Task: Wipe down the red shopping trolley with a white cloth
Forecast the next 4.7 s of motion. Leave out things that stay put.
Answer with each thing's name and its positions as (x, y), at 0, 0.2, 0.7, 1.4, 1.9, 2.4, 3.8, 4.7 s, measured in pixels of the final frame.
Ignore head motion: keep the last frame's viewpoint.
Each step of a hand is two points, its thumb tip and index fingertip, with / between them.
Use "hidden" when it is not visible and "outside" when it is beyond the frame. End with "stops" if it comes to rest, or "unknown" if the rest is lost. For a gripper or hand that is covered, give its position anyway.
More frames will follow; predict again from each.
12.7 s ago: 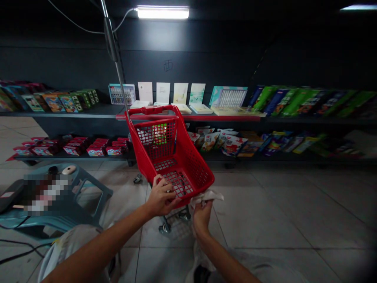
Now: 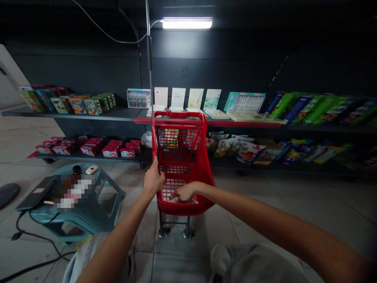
red shopping trolley: (180, 165) (180, 165) (181, 166) (182, 163) (190, 164) (198, 164) (217, 163) (218, 158)
white cloth: hidden (191, 196) (194, 156) (198, 172) (193, 186) (219, 157) (198, 166) (212, 160)
left hand: (161, 172)/(156, 155) (160, 174)/(156, 154) (159, 174)/(155, 154) (196, 203)/(193, 192) (189, 210)/(184, 207) (177, 196)/(173, 195) (168, 181)/(169, 177) (171, 179)/(169, 177)

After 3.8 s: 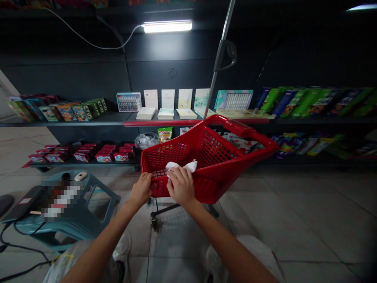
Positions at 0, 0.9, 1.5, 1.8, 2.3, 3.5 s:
red shopping trolley: (200, 164) (201, 158) (198, 157) (196, 158) stops
white cloth: (181, 167) (194, 161) (193, 161) (191, 163) (192, 161) hidden
left hand: (153, 184)/(155, 180) (157, 182)/(155, 180) (155, 191)/(154, 187) (154, 190)/(151, 188) (157, 184)/(145, 188) (156, 179)/(158, 181)
right hand: (170, 180)/(167, 172) (190, 175)/(182, 168) (189, 175)/(182, 168) (187, 176)/(179, 170) (189, 174)/(181, 166) unknown

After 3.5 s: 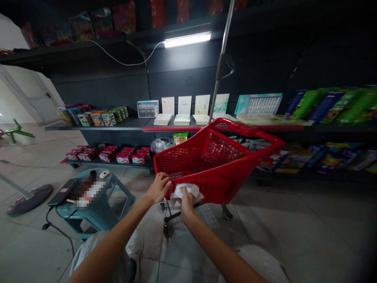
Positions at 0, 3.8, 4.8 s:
white cloth: hidden (184, 197) (232, 175)

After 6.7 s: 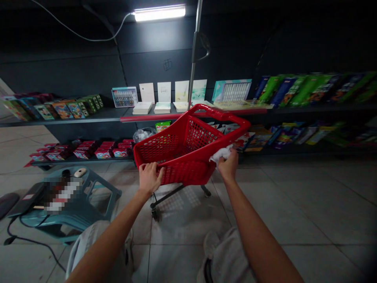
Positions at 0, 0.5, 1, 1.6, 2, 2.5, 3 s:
red shopping trolley: (185, 151) (184, 150) (184, 150) (183, 150) (182, 153) (179, 153) (174, 150)
white cloth: (221, 155) (203, 166) (185, 176) (183, 164) (222, 160) (216, 156) hidden
left hand: (164, 168)/(161, 169) (161, 168)/(158, 168) (156, 165)/(154, 167) (154, 164)/(153, 167) (143, 157)/(143, 162) (163, 164)/(164, 153) (184, 176)/(185, 157)

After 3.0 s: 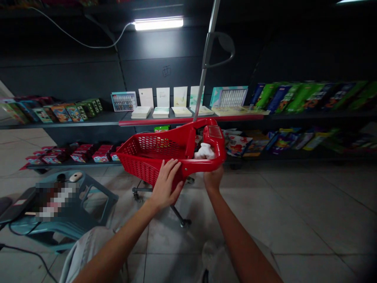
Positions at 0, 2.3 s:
red shopping trolley: (171, 156) (156, 157)
left hand: (181, 183)/(181, 163) (154, 180)/(146, 165)

